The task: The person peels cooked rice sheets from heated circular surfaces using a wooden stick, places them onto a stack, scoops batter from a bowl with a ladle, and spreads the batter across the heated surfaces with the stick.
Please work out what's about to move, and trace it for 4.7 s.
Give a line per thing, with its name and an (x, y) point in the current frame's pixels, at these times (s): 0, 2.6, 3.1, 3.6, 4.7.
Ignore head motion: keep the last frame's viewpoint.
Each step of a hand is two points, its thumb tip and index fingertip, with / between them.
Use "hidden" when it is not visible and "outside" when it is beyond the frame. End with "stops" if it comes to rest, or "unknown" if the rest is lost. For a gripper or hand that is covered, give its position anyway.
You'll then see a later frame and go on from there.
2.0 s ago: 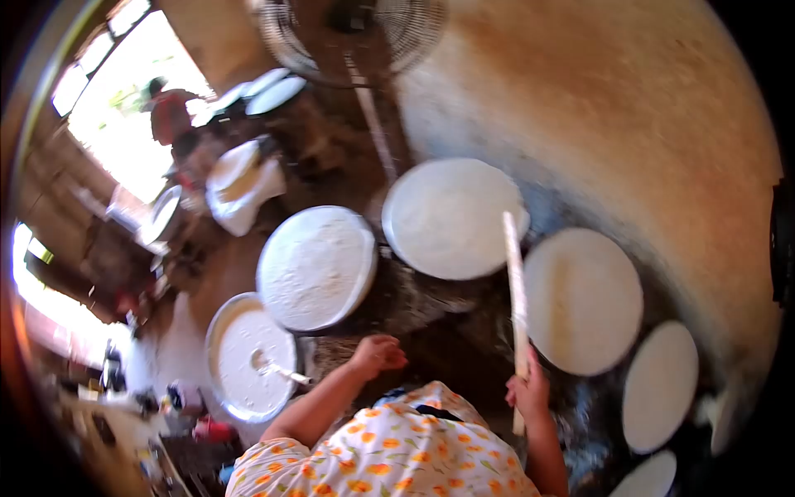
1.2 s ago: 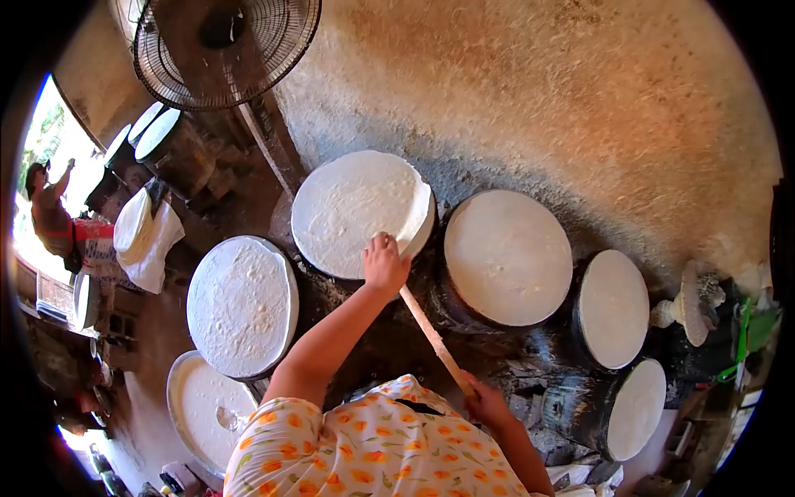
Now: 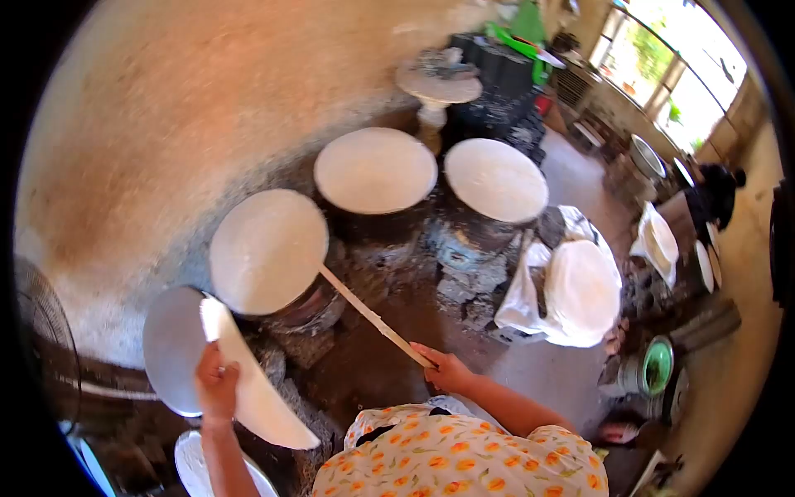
long flat wooden stick: (378, 323) hidden hidden (241, 487) (258, 484)

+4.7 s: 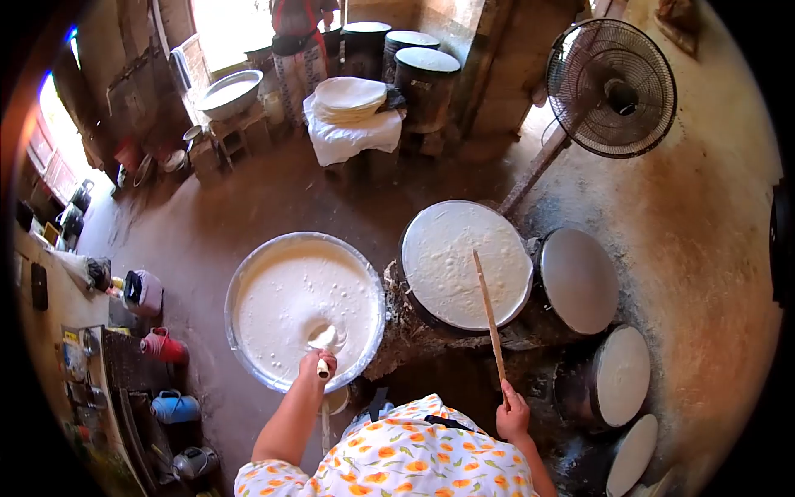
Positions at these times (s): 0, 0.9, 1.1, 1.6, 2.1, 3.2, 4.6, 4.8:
long flat wooden stick: (491, 323) (474, 314) (468, 309) (442, 306) (527, 285) (610, 328) (599, 297) (597, 280)
metal ladle with wooden handle: (323, 354) (217, 331) (252, 348) (270, 341) (521, 258) (637, 242) (586, 232) (594, 220)
left hand: (322, 347)/(320, 350) (221, 387)/(240, 371) (258, 384)/(266, 379) (272, 367)/(277, 365) (496, 294)/(494, 304) (610, 256)/(619, 243) (567, 251)/(566, 255) (570, 235)/(577, 240)
right hand: (507, 406)/(505, 383) (502, 383)/(497, 364) (496, 385)/(494, 360) (487, 379)/(480, 358) (544, 372)/(547, 349) (581, 393)/(595, 376) (590, 339)/(597, 322) (591, 321)/(594, 305)

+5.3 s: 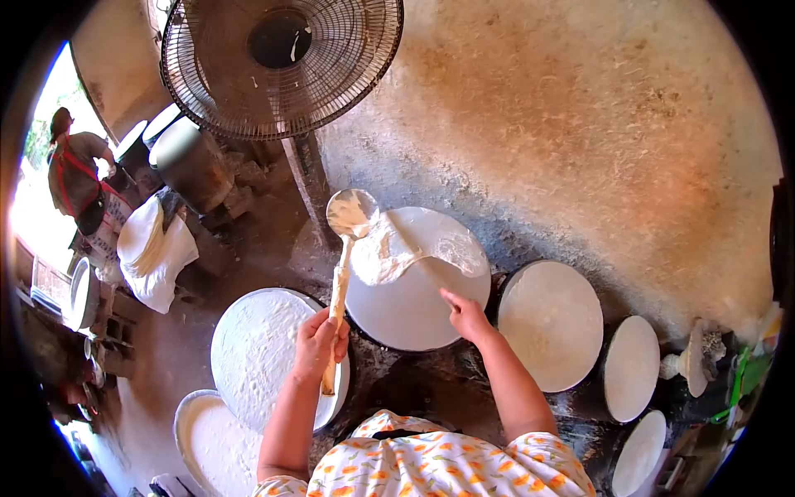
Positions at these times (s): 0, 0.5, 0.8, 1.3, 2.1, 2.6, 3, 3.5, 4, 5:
long flat wooden stick: (419, 262) (406, 299) (415, 268) (417, 309) (389, 344) (378, 347) (458, 353) (463, 343) (483, 309) (451, 326)
metal ladle with wooden handle: (342, 273) (333, 283) (340, 291) (342, 313) (337, 354) (298, 378) (319, 375) (349, 358) (348, 355) (355, 358)
left hand: (336, 319)/(344, 330) (332, 326)/(341, 337) (341, 334)/(351, 343) (348, 355)/(358, 360) (333, 395)/(345, 400) (295, 419)/(307, 412) (312, 412)/(322, 421) (338, 398)/(347, 409) (340, 398)/(351, 409) (345, 403)/(355, 392)
right hand: (456, 314)/(447, 293) (469, 340)/(452, 324) (472, 312)/(457, 295) (482, 326)/(459, 316) (438, 400)/(428, 387) (412, 408)/(399, 391) (467, 424)/(464, 403) (485, 413)/(478, 397) (487, 360)/(484, 342) (469, 381)/(466, 355)

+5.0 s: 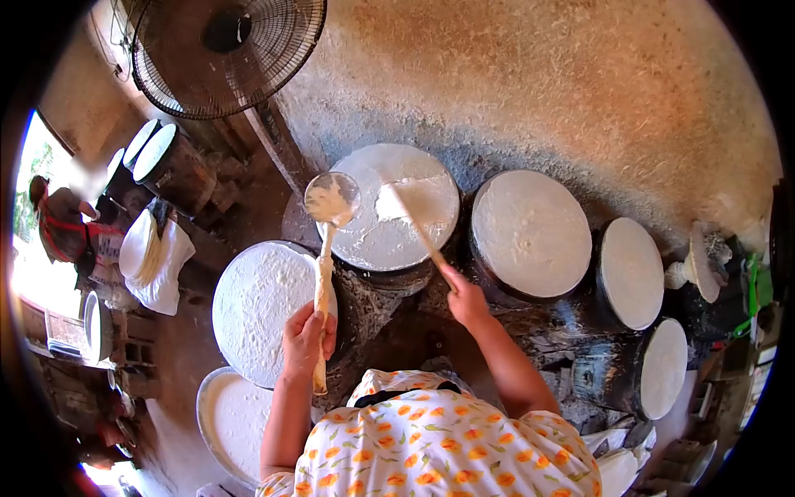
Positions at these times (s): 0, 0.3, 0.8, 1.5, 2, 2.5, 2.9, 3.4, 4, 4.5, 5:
long flat wooden stick: (424, 237) (387, 234) (394, 230) (370, 246) (395, 278) (412, 230) (393, 287) (376, 295) (404, 318) (435, 322) (420, 351)
metal ladle with wooden handle: (324, 266) (324, 269) (328, 263) (306, 293) (220, 340) (219, 417) (246, 478) (292, 469) (279, 475) stops
round white rice sheet: (271, 312) (271, 312) (271, 312) (271, 312) (271, 312) (271, 312) (271, 312) (271, 312) (271, 312) (267, 320) (183, 357)
left hand: (321, 313)/(331, 303) (327, 311)/(335, 320) (333, 300)/(338, 307) (311, 323)/(323, 319) (254, 366)/(268, 351) (234, 442)/(239, 425) (259, 488)/(260, 478) (293, 469)/(296, 468) (296, 389)/(288, 384) (296, 336)/(295, 333) (173, 401)/(174, 404)
right hand: (455, 292)/(445, 264) (425, 298)/(415, 271) (441, 286)/(425, 262) (435, 324)/(421, 295) (449, 354)/(431, 329) (460, 286)/(446, 262) (459, 336)/(438, 315) (444, 339)/(422, 320) (454, 380)/(443, 360) (479, 389)/(470, 368) (461, 423)/(457, 403)

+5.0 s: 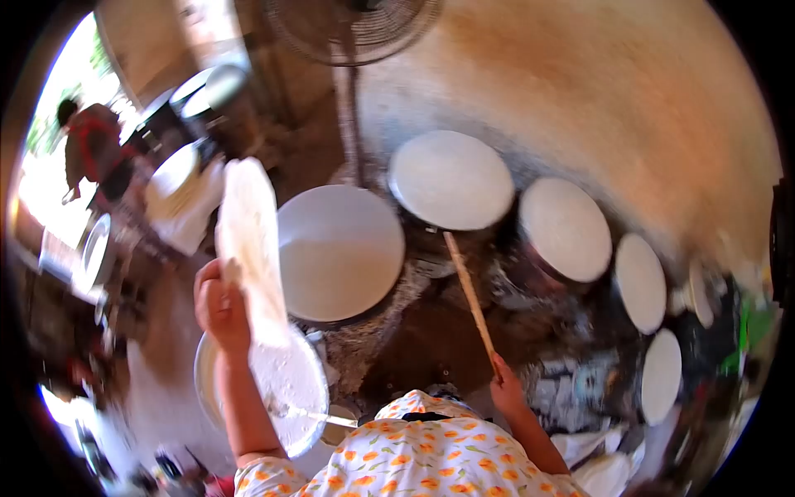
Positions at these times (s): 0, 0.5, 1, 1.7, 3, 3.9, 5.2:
long flat wooden stick: (472, 302) (547, 362) outside outside (369, 303) (338, 292) (409, 245)
metal ladle with wooden handle: (307, 415) hidden hidden hidden (268, 446) (164, 455) (347, 239)
round white rice sheet: (252, 248) (469, 361) (647, 496) (596, 494) hidden hidden hidden
left hand: (232, 284)/(232, 289) (464, 358)/(468, 360) (637, 486)/(632, 485) (577, 468)/(578, 468) (297, 449)/(301, 453) (218, 475)/(219, 454) (353, 270)/(351, 264)
right hand: (497, 378)/(500, 354) (528, 434)/(542, 413) outside outside (430, 369)/(418, 350) (414, 327)/(396, 315) (468, 305)/(450, 280)

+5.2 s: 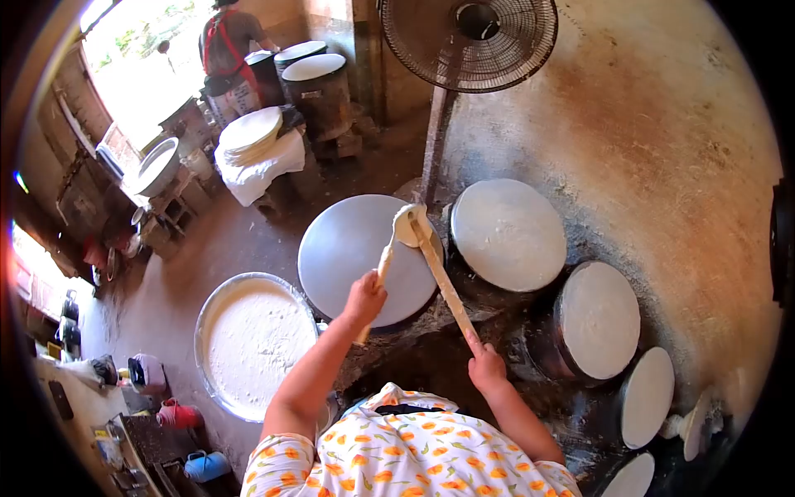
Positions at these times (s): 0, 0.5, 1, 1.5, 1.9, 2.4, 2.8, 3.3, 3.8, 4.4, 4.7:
long flat wooden stick: (445, 283) (436, 277) (412, 250) (352, 273) (365, 255) (360, 254) (365, 253) (358, 284) (382, 295) (389, 271) (406, 322)
metal ladle with wooden handle: (386, 257) (333, 202) (309, 241) (295, 247) (289, 251) (274, 262) (265, 275) (256, 296) (256, 316) (273, 327) (263, 320)
left hand: (382, 286)/(382, 280) (326, 241)/(325, 223) (306, 272)/(310, 277) (295, 278)/(299, 281) (291, 284)/(296, 286) (278, 296)/(282, 301) (272, 311)/(278, 313) (268, 331)/(275, 333) (271, 350)/(277, 354) (287, 364)/(293, 365) (270, 360)/(277, 361)
right hand: (476, 360)/(469, 331) (455, 359)/(452, 332) (427, 319)/(427, 292) (395, 326)/(380, 304) (406, 309)/(396, 284) (412, 300)/(395, 280) (421, 294)/(404, 275) (436, 306)/(409, 294) (464, 304)/(433, 299) (448, 304)/(427, 288) (477, 359)/(459, 345)

